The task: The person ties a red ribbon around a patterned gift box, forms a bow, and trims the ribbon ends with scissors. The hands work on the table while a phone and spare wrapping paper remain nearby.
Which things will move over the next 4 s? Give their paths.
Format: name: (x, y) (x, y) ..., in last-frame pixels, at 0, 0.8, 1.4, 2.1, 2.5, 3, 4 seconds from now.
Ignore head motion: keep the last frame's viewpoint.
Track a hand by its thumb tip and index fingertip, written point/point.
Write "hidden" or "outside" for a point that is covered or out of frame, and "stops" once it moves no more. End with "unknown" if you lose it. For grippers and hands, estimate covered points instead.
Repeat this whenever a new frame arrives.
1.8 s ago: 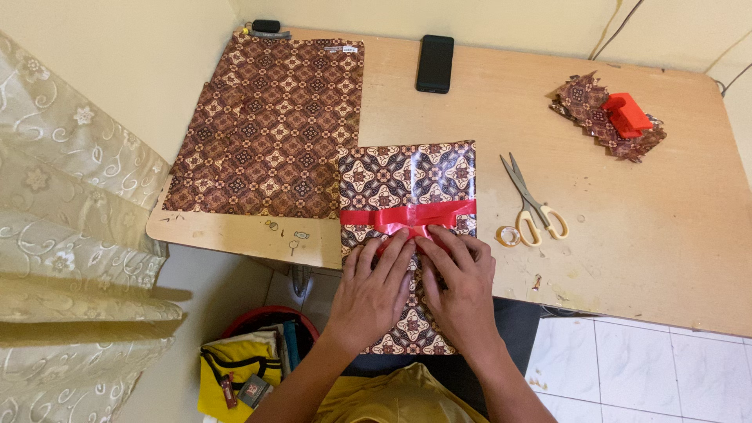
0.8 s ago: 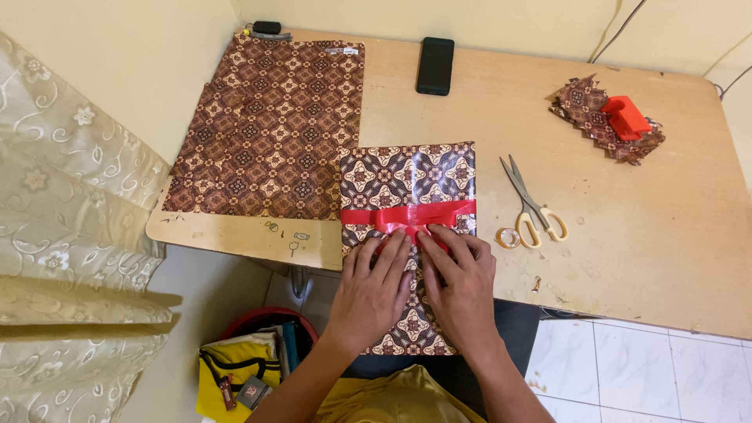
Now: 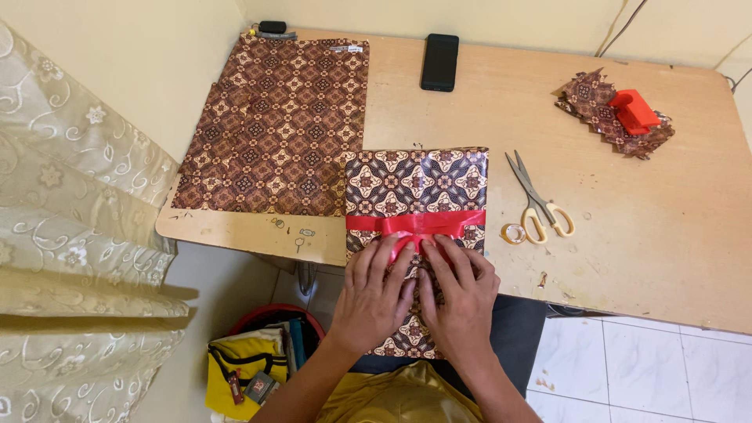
patterned wrapped gift box: (415, 249) (413, 248) (414, 240) (413, 233) stops
red ribbon: (415, 226) (414, 221) (414, 209) (410, 198) (409, 198) (407, 200) (400, 197)
left hand: (411, 283)/(406, 243) (393, 255)/(399, 229) (392, 220)/(381, 186) (388, 176)/(397, 173) (395, 193)/(396, 186) (388, 190)/(389, 180) (388, 187)/(388, 179)
right hand: (422, 274)/(428, 241) (423, 269)/(427, 237) (424, 255)/(419, 218) (404, 236)/(411, 199) (393, 240)/(411, 200) (430, 239)/(439, 204) (392, 212)/(400, 177)

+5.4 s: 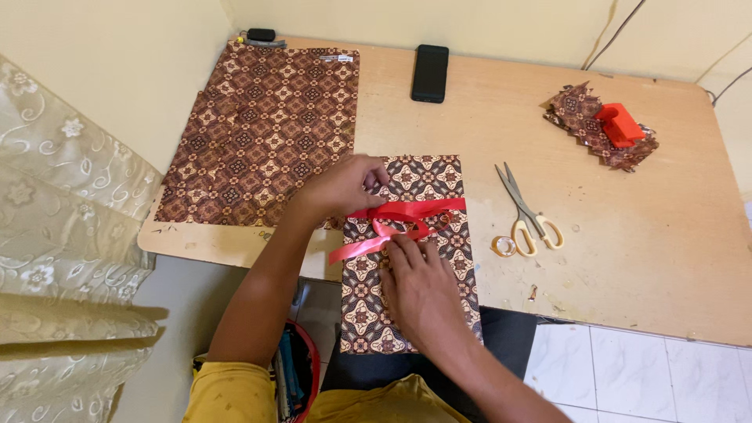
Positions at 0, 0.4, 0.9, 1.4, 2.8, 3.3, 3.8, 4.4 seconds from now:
patterned wrapped gift box: (408, 249) (413, 254) (441, 295) (441, 304) stops
red ribbon: (397, 215) (396, 220) (412, 271) (410, 282) (413, 271) (417, 273) (420, 272) (423, 272)
left hand: (381, 204)/(381, 179) (371, 213)/(359, 159) (384, 282)/(335, 237) (379, 281)/(389, 263) (382, 295)/(397, 290) (377, 293)/(404, 283) (376, 288)/(418, 270) (380, 290)/(428, 273)
right hand: (385, 273)/(393, 244) (388, 286)/(394, 249) (431, 339)/(423, 305) (424, 334)/(421, 312) (429, 309)/(432, 295) (435, 319)/(426, 298) (436, 309)/(437, 296) (435, 312)/(436, 298)

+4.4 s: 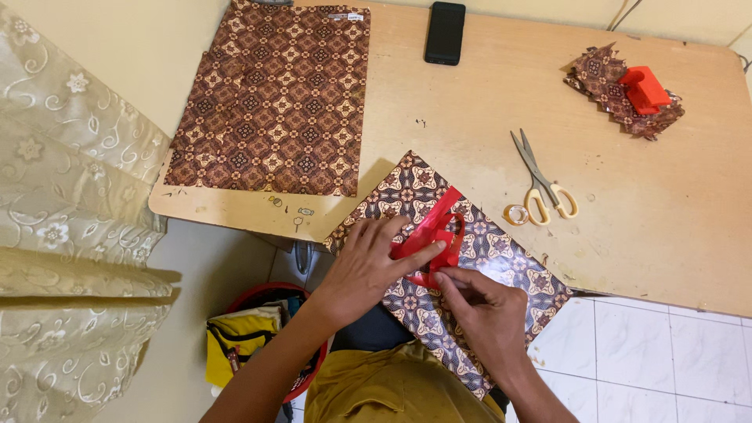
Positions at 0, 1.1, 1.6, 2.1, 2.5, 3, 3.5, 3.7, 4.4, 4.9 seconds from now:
left hand: (386, 260)/(436, 242) (398, 258)/(446, 240) (392, 256)/(440, 230) (390, 258)/(438, 238) (390, 259)/(441, 236) (394, 262)/(437, 233) (388, 263)/(428, 207) (392, 261)/(429, 209) (392, 249)/(425, 205) (372, 232)/(421, 211)
right hand: (442, 281)/(443, 268) (456, 227)/(457, 211) (449, 240)/(457, 211) (449, 239)/(458, 214) (451, 239)/(454, 217) (448, 238)/(457, 219) (454, 237)/(458, 216) (450, 237)/(459, 211) (469, 246)/(478, 215) (453, 285)/(453, 255)

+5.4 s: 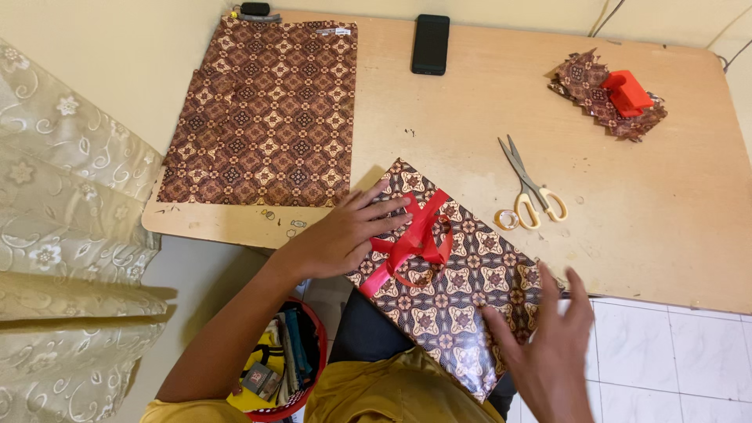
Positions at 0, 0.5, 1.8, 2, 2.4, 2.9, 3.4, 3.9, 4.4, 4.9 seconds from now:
patterned wrapped gift box: (439, 273) (432, 245) (416, 202) (441, 206) (447, 195) stops
red ribbon: (415, 237) (391, 227) (392, 212) (427, 218) (445, 218) (447, 216) (444, 215) (441, 214) (439, 213) (432, 222)
left hand: (359, 242)/(410, 219) (351, 253)/(377, 211) (368, 262)/(363, 218) (413, 279)/(398, 233) (443, 293)/(421, 246) (457, 298)/(455, 244) (469, 308)/(454, 238) (468, 308)/(454, 240) (463, 309)/(452, 242) (462, 308)/(457, 237)
right hand: (486, 315)/(544, 263) (498, 274)/(556, 223) (385, 318)/(389, 263) (441, 322)/(437, 264) (486, 304)/(474, 256) (470, 278)/(475, 236) (461, 227)/(472, 190) (462, 191)/(472, 166) (445, 188)/(456, 167) (422, 189)/(415, 184)

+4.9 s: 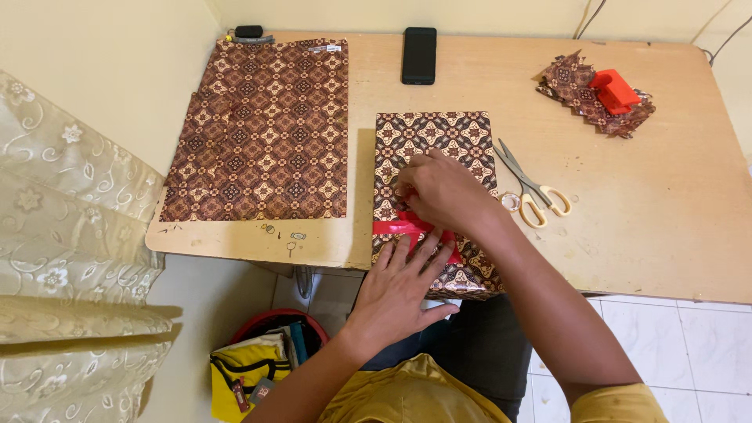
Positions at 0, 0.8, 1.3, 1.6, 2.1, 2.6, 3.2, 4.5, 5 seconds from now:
red ribbon: (423, 227) (428, 218) (438, 215) stops
left hand: (458, 310)/(449, 240) (457, 308)/(446, 244) (444, 302)/(440, 243) (426, 274)/(428, 231) (399, 253)/(404, 230) (424, 277)/(423, 250) (414, 276)/(423, 250) (418, 280)/(427, 244) (408, 260)/(416, 232)
right hand: (412, 195)/(405, 190) (458, 227)/(457, 217) (447, 262)/(445, 229) (444, 263)/(444, 231) (419, 275)/(418, 240) (443, 277)/(450, 244) (447, 278)/(444, 246) (445, 281)/(441, 247) (446, 288)/(432, 252)

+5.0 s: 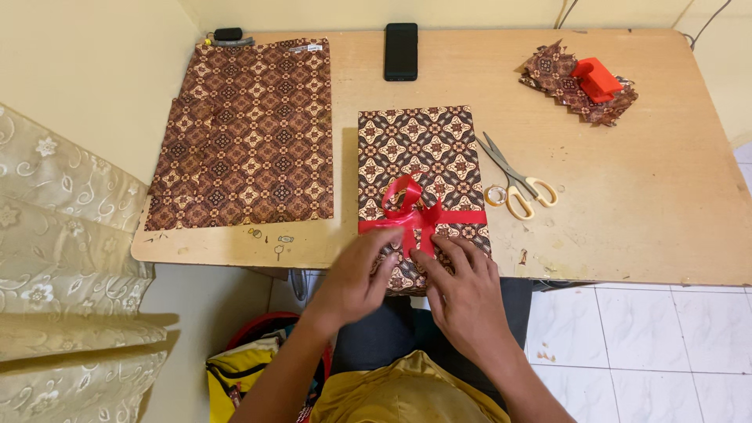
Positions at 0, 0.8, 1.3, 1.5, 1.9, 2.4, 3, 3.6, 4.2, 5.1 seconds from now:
left hand: (393, 258)/(399, 229) (435, 213)/(432, 199) (437, 214)/(435, 199) (421, 207)/(420, 192) (421, 276)/(419, 242) (416, 280)/(418, 236) (415, 284)/(420, 256) (423, 280)/(420, 258) (451, 278)/(425, 247) (427, 255)/(424, 243)
right hand: (432, 284)/(416, 249) (433, 284)/(416, 252) (428, 283)/(417, 249) (428, 284)/(418, 252) (428, 282)/(423, 248) (427, 281)/(423, 247) (437, 250)/(441, 221) (430, 209)/(429, 188) (483, 193)/(481, 176) (495, 223)/(497, 214)

